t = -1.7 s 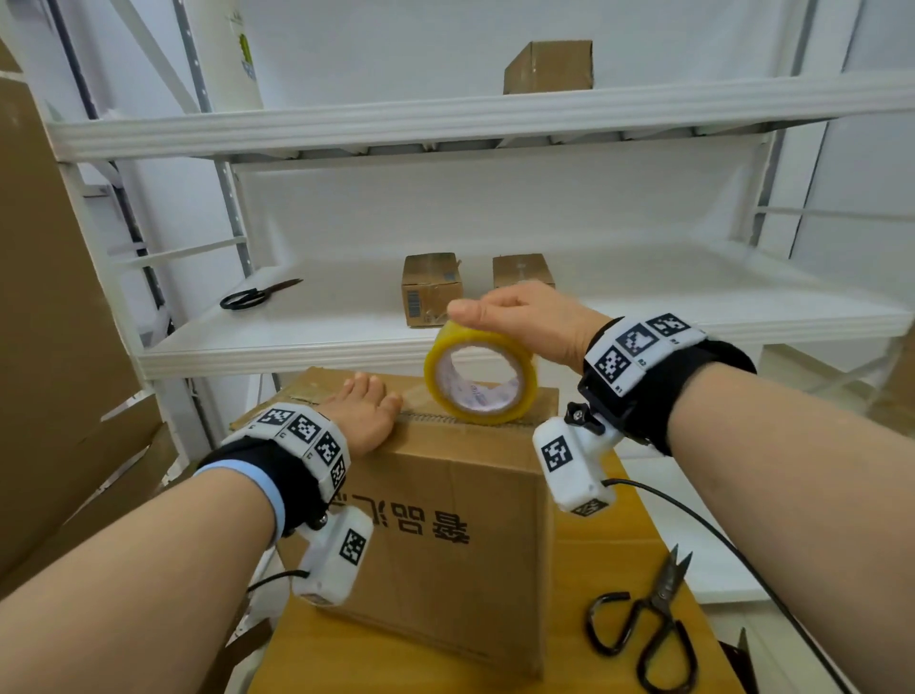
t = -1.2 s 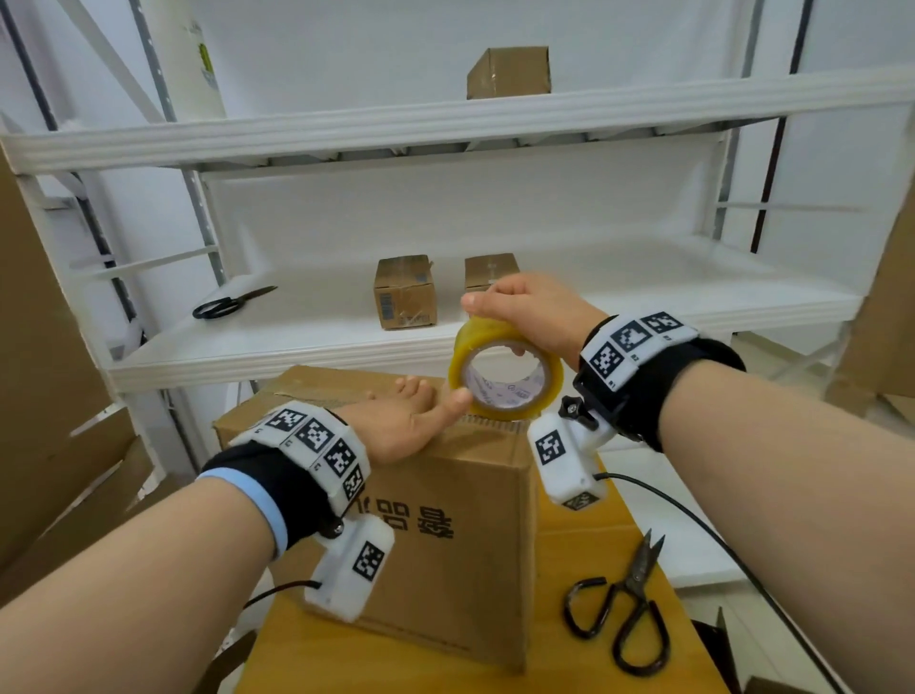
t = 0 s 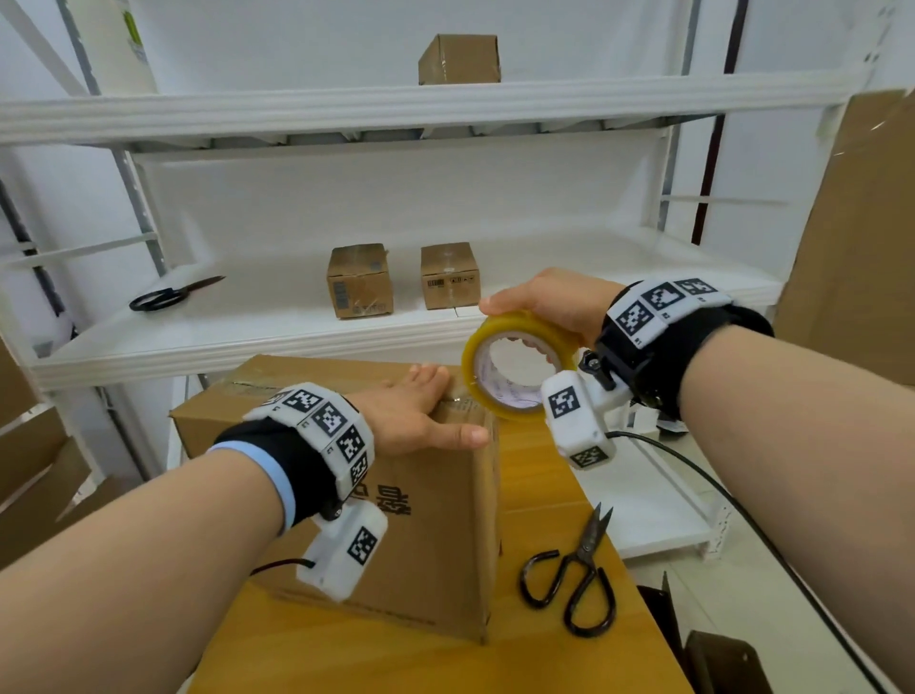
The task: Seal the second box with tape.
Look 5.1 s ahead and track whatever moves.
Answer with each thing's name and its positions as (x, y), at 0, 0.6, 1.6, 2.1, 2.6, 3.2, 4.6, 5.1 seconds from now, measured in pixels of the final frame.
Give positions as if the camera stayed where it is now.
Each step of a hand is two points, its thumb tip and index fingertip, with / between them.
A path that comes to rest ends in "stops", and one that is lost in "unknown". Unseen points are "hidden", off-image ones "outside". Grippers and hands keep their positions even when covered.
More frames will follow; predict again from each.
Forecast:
large cardboard box with printed Chinese characters: (369, 498) (369, 498) (376, 496) (379, 492) (407, 461) (401, 490) stops
yellowish roll of packing tape: (516, 366) (574, 440) (529, 461) (530, 389) (374, 287) (325, 343) (334, 350) (334, 350)
left hand: (486, 436)/(451, 372) (488, 438)/(468, 375) (474, 491)/(510, 377) (478, 417)/(485, 340) (364, 381)/(320, 299) (335, 439)/(295, 369) (379, 364)/(345, 378) (453, 348)/(451, 387)
right hand: (474, 303)/(501, 336) (517, 396)/(558, 412) (481, 413)/(517, 446) (506, 335)/(514, 353) (394, 305)/(404, 263) (358, 349)/(356, 316) (405, 324)/(429, 303) (525, 343)/(525, 357)

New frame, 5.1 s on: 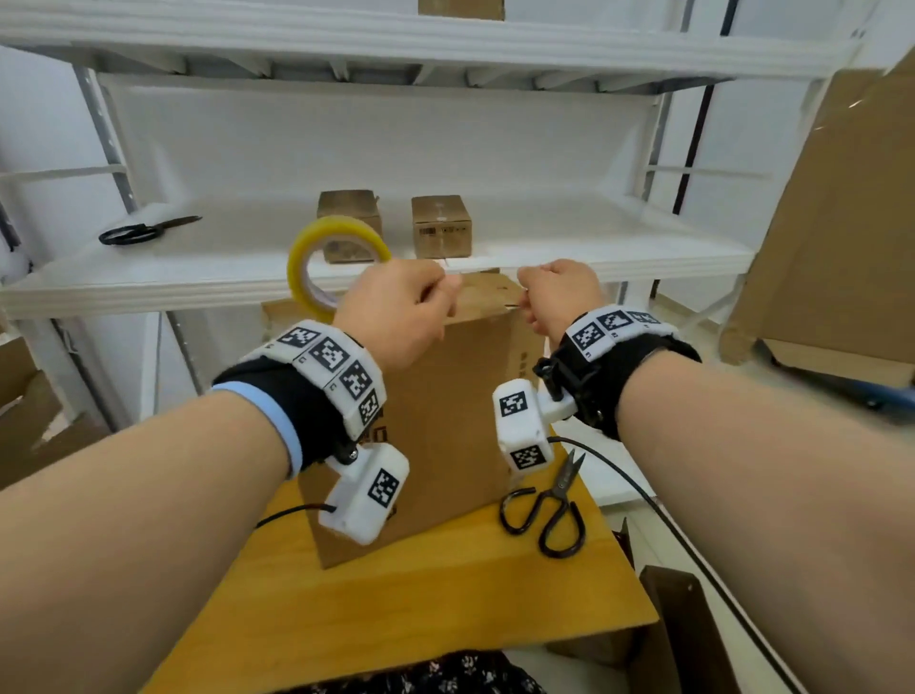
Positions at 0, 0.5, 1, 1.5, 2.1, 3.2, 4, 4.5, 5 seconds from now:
large cardboard box with printed Chinese characters: (422, 415) (422, 415) (422, 415) (422, 415) (422, 415) (380, 427) (390, 425) stops
yellowish roll of packing tape: (339, 268) (339, 268) (339, 268) (339, 268) (339, 268) (316, 277) (350, 267) (338, 264) (338, 254)
large black-handled scissors: (552, 504) (542, 498) (535, 493) (597, 345) (399, 246) (367, 243) (419, 237) (489, 326) (396, 338)
left hand: (458, 268)/(453, 309) (503, 413)/(494, 434) (505, 429)/(491, 447) (446, 301)/(427, 338) (270, 323)/(289, 323) (285, 337)/(279, 358) (356, 281)/(339, 288) (336, 271)/(327, 281) (341, 257)/(324, 264)
right hand: (521, 277)/(520, 291) (544, 478)/(543, 481) (537, 502)/(549, 504) (584, 380)/(590, 386) (397, 272)/(418, 292) (365, 260)/(381, 277) (403, 254)/(428, 273) (441, 351)/(482, 337) (362, 376)/(440, 363)

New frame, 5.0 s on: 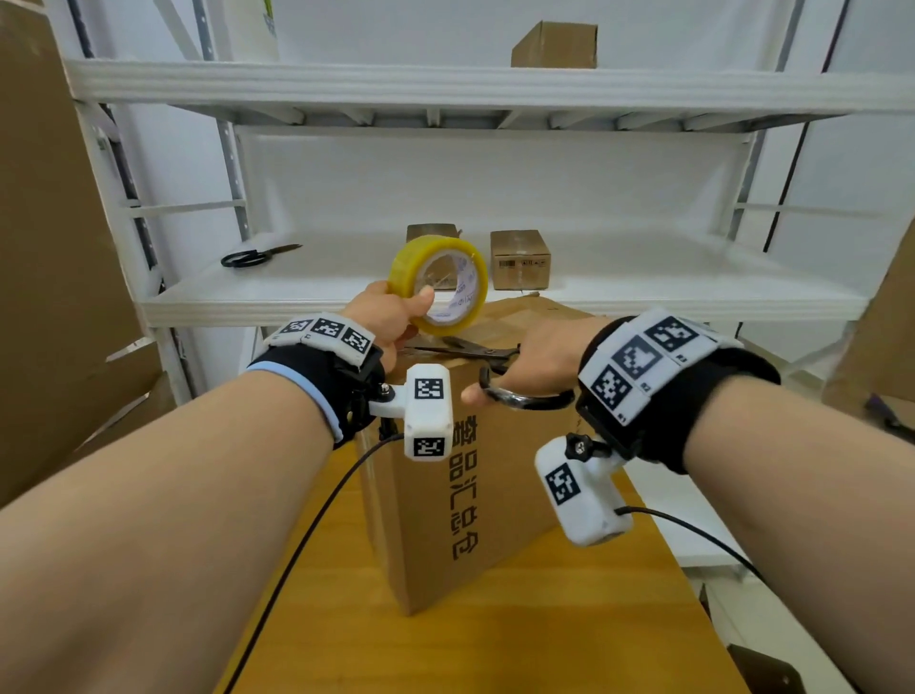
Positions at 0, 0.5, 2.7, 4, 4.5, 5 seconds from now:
yellowish roll of packing tape: (437, 283) (438, 282) (664, 330) (545, 234) (507, 242) (474, 252)
large black-handled scissors: (493, 365) (497, 364) (647, 489) (607, 569) stops
left hand: (440, 286)/(420, 292) (431, 287)/(413, 290) (630, 335)/(637, 348) (535, 241)/(549, 259) (488, 243)/(515, 265) (442, 257)/(468, 263)
right hand: (458, 399)/(530, 393) (458, 384)/(517, 376) (649, 503)/(656, 489) (576, 285)/(607, 255) (581, 237)/(571, 252) (512, 266)/(517, 279)

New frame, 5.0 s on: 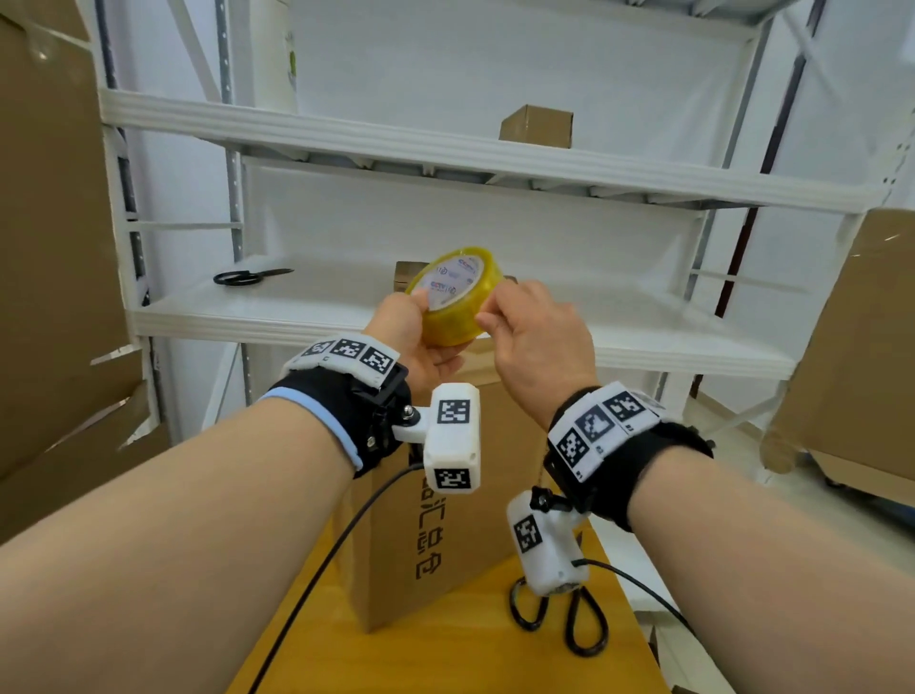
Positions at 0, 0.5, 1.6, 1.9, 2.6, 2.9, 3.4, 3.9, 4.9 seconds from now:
large cardboard box with printed Chinese characters: (436, 494) (436, 494) (436, 494) (436, 494) (436, 494) (430, 455) (407, 414) (388, 429) (388, 470)
yellowish roll of packing tape: (455, 295) (445, 267) (598, 589) (565, 581) stops
left hand: (428, 296)/(450, 303) (408, 281)/(437, 286) (552, 450)/(551, 471) (530, 358)/(538, 363) (355, 379)/(354, 383) (328, 385)/(333, 374) (281, 405)/(291, 376) (326, 316)/(357, 350) (287, 394)/(285, 405)
right hand: (486, 309)/(489, 320) (468, 291)/(475, 320) (581, 547)/(591, 551) (581, 442)/(573, 454) (421, 364)/(421, 370) (514, 347)/(569, 350) (477, 341)/(492, 312) (357, 377)/(360, 353) (487, 392)/(511, 402)

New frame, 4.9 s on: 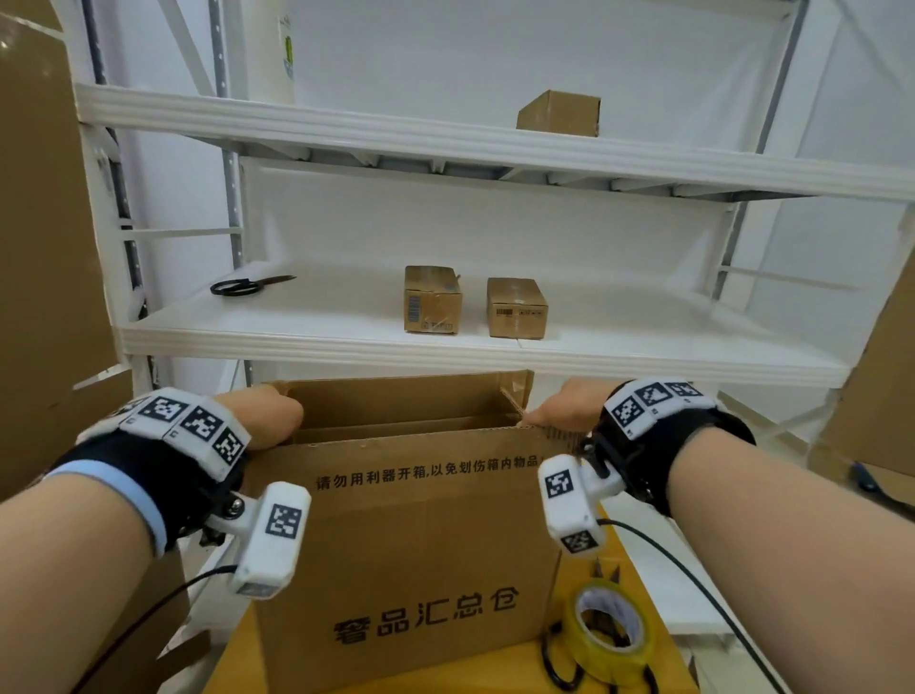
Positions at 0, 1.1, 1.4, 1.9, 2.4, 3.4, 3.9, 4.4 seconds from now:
large cardboard box with printed Chinese characters: (407, 529) (425, 529) (429, 543) (471, 510) (654, 349) outside outside outside
left hand: (285, 428)/(283, 441) (375, 448)/(371, 396) (360, 395)/(362, 368) (379, 358)/(417, 366) (571, 233)/(581, 194) (818, 566)/(817, 578) (786, 582)/(786, 602) (783, 606)/(793, 622)
right hand: (518, 420)/(544, 429) (563, 434)/(536, 431) (554, 446)/(551, 414) (585, 421)/(583, 405) (799, 326)/(802, 340) outside unknown

